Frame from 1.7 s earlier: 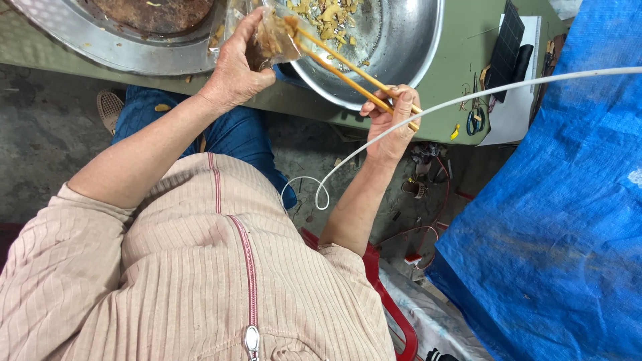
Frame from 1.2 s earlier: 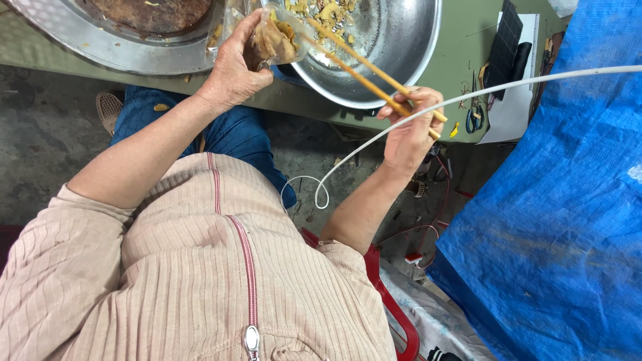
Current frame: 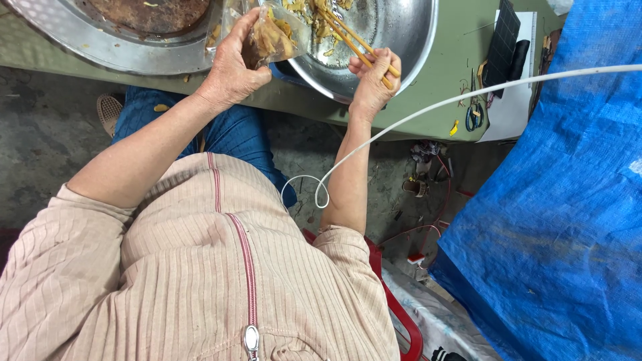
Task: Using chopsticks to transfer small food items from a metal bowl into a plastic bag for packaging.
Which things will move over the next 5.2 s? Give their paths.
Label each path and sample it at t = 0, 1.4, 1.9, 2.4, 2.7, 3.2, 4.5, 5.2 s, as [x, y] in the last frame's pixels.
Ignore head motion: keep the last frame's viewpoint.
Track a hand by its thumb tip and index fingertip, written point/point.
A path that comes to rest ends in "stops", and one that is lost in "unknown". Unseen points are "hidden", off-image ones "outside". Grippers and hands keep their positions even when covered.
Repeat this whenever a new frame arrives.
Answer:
pair of wooden chopsticks: [356, 42] [365, 86] [385, 86] [394, 50] [331, 36] [325, 33] [331, 30] outside
clear plastic bag of food pieces: [275, 35] [274, 37] [276, 35] [274, 29] [272, 35] [266, 29] [271, 33] [250, 18]
left hand: [272, 66]/[262, 10] [269, 68]/[266, 12] [269, 68]/[265, 10] [266, 68]/[281, 16] [262, 74]/[283, 21] [271, 77]/[281, 20] [277, 76]/[280, 16] [236, 44]/outside
right hand: [387, 51]/[375, 53] [417, 99]/[400, 102] [453, 106]/[429, 102] [383, 29]/[374, 23] [298, 28]/[303, 28] [301, 24]/[303, 28] [307, 25]/[306, 29] outside/[272, 7]

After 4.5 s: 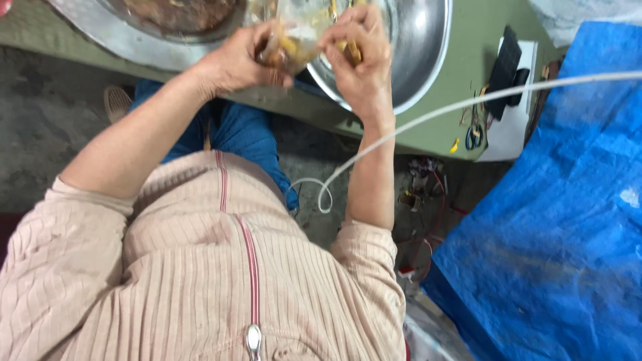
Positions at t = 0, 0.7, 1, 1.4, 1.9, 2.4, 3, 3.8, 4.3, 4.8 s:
pair of wooden chopsticks: [350, 45] [311, 13] [304, 13] [302, 8] [321, 17] [342, 21] [328, 36] [341, 40] [329, 61] [434, 90]
clear plastic bag of food pieces: [291, 42] [272, 27] [255, 24] [257, 26] [250, 45] [256, 31] [257, 43] [264, 44] [257, 57] [264, 60]
left hand: [291, 83]/[298, 27] [254, 49]/outside [238, 39]/outside [275, 44]/outside [204, 39]/[242, 14] [235, 45]/[242, 23] [246, 58]/[249, 38] [235, 28]/[245, 28] [236, 51]/[242, 43] [240, 56]/[250, 50]
right hand: [328, 39]/[327, 42] outside/[296, 19] [276, 13]/outside outside [277, 10]/[282, 15] [307, 16]/[320, 13] [302, 33]/[298, 1] [322, 45]/[319, 12] [307, 65]/[305, 34] [500, 98]/[468, 76]

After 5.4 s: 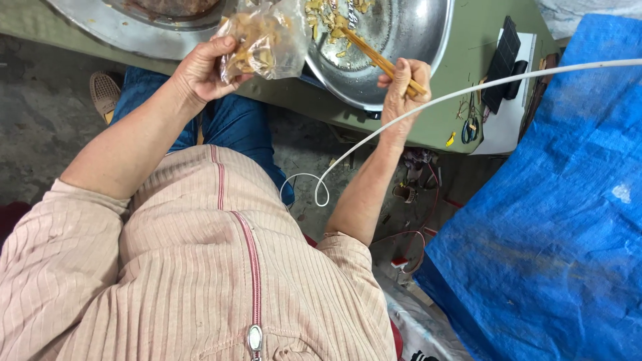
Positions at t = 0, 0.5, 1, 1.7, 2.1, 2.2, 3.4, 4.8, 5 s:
pair of wooden chopsticks: [382, 62] [391, 33] [373, 40] [388, 45] [373, 64] [377, 67] [365, 69] [378, 84] [387, 89]
left hand: [234, 43]/[250, 36] [233, 46]/[243, 39] [231, 47]/[243, 37] [231, 44]/[241, 36] [232, 48]/[244, 37] [233, 47]/[244, 38] [227, 52]/[239, 43] [242, 56]/[252, 25] [236, 57]/[248, 25]
right hand: [404, 63]/[398, 66] [402, 49]/[398, 38] [391, 49]/[381, 45] [404, 50]/[396, 47] [391, 72]/[384, 70] [392, 74]/[385, 69] [390, 78]/[377, 76] [406, 96]/[396, 94] [432, 119]/[418, 115]

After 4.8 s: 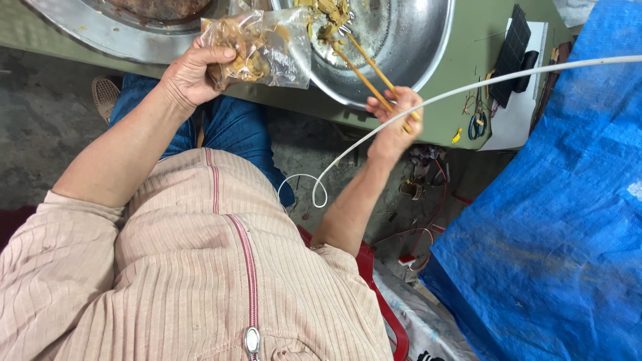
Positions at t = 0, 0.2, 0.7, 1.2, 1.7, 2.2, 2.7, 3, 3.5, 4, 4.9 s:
pair of wooden chopsticks: [376, 81] [384, 87] [375, 90] [374, 97] [376, 106] [365, 114] [363, 115] [360, 107] [369, 115] [359, 107] [355, 115]
clear plastic bag of food pieces: [258, 49] [252, 51] [252, 55] [254, 58] [258, 59] [257, 60] [259, 64] [260, 67] [259, 57] [260, 62] [260, 57]
left hand: [236, 57]/[246, 24] [229, 58]/[242, 25] [229, 63]/[241, 22] [231, 65]/[243, 30] [235, 67]/[244, 26] [236, 64]/[243, 36] [236, 70]/[247, 29] [241, 75]/[251, 33] [237, 65]/[245, 29] [238, 68]/[249, 29] [240, 63]/[248, 27]
right hand: [406, 93]/[396, 92] [431, 118]/[417, 114] [434, 127]/[413, 120] [429, 132]/[409, 124] [428, 140]/[409, 132] [426, 145]/[406, 141] [416, 142]/[400, 135] [415, 136]/[400, 129] [424, 147]/[409, 138] [414, 133]/[394, 129] [404, 128]/[385, 130]

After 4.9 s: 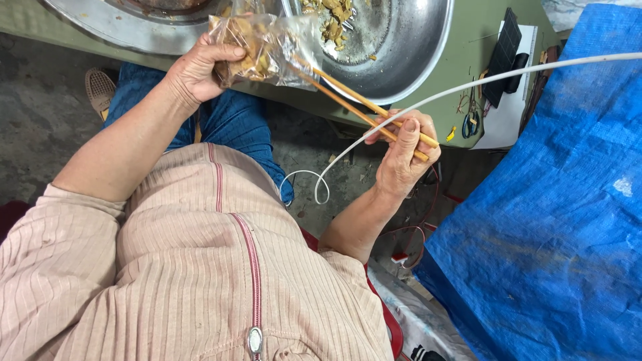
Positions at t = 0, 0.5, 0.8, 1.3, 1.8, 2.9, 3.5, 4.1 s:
pair of wooden chopsticks: [363, 107] [355, 97] [352, 92] [367, 101] [372, 95] [344, 86] [370, 46] [369, 33]
clear plastic bag of food pieces: [265, 49] [256, 48] [255, 49] [254, 42] [253, 37] [253, 44] [257, 34] [258, 30]
left hand: [245, 55]/[253, 19] [242, 54]/[249, 19] [241, 55]/[249, 18] [240, 49]/[240, 20] [238, 47]/[236, 22] [238, 52]/[244, 27] [234, 42]/[242, 29] [233, 38]/[240, 24]
right hand: [412, 120]/[392, 122] [400, 124]/[387, 116] [398, 116]/[380, 110] [415, 119]/[392, 125] [417, 120]/[396, 113] [398, 114]/[379, 113] [403, 56]/[390, 53] [400, 41]/[387, 38]

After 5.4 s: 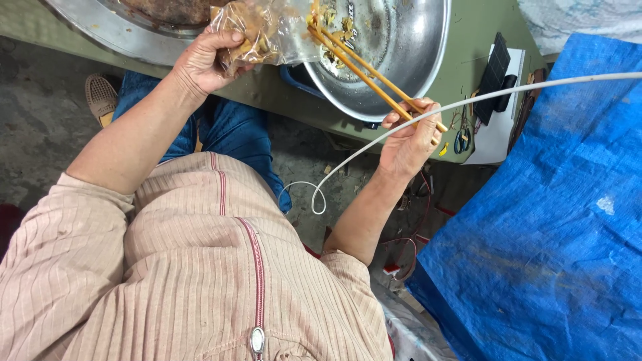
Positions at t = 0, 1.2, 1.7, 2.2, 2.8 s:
pair of wooden chopsticks: [376, 82] [372, 95] [399, 90] [354, 40] [383, 41]
clear plastic bag of food pieces: [263, 34] [272, 38] [272, 22] [258, 8] outside
left hand: [243, 40]/[247, 24] [251, 44]/[256, 24] [247, 28]/[253, 12] outside outside
right hand: [435, 108]/[415, 106] [425, 118]/[406, 115] [451, 117]/[428, 114] [407, 58]/[385, 53] [455, 75]/[420, 68]

